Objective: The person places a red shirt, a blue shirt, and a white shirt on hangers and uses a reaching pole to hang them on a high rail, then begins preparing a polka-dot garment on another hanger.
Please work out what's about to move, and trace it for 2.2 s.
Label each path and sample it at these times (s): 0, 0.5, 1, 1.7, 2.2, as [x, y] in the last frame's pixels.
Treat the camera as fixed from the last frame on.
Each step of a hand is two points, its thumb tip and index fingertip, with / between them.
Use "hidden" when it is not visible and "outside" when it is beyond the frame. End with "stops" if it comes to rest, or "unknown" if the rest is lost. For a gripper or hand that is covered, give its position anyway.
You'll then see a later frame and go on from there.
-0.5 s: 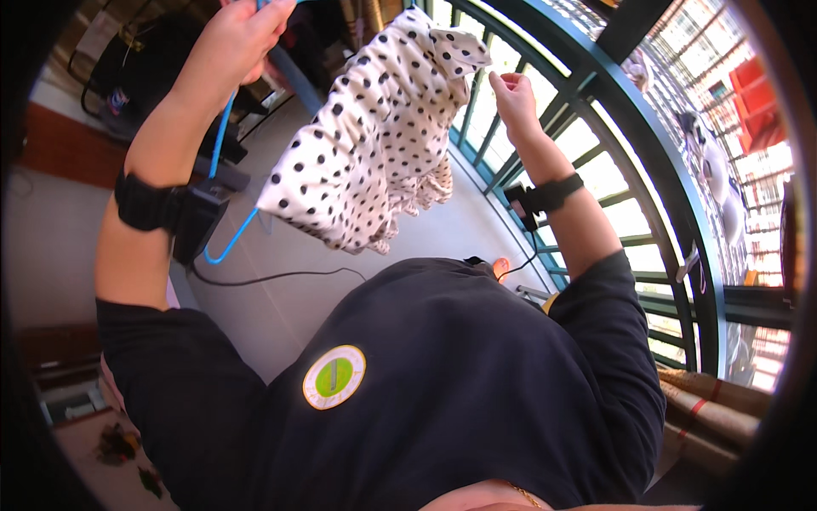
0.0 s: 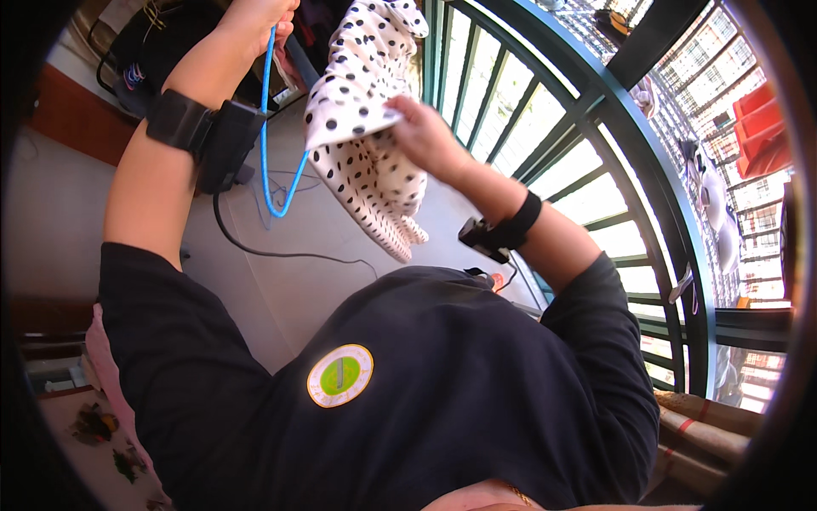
blue clothes hanger: [268, 64] [318, 60] [376, 2] [354, 13] [353, 32]
white garment with black polka dots: [361, 125] [420, 163] [385, 145] [382, 173] [387, 190]
left hand: outside outside/[338, 6] outside/[332, 28] [334, 14]/[308, 53] [335, 35]/[313, 53]
right hand: [386, 123]/[380, 113] [343, 82]/[360, 85] [489, 80]/[508, 71] [447, 102]/[461, 80] [471, 110]/[467, 115]

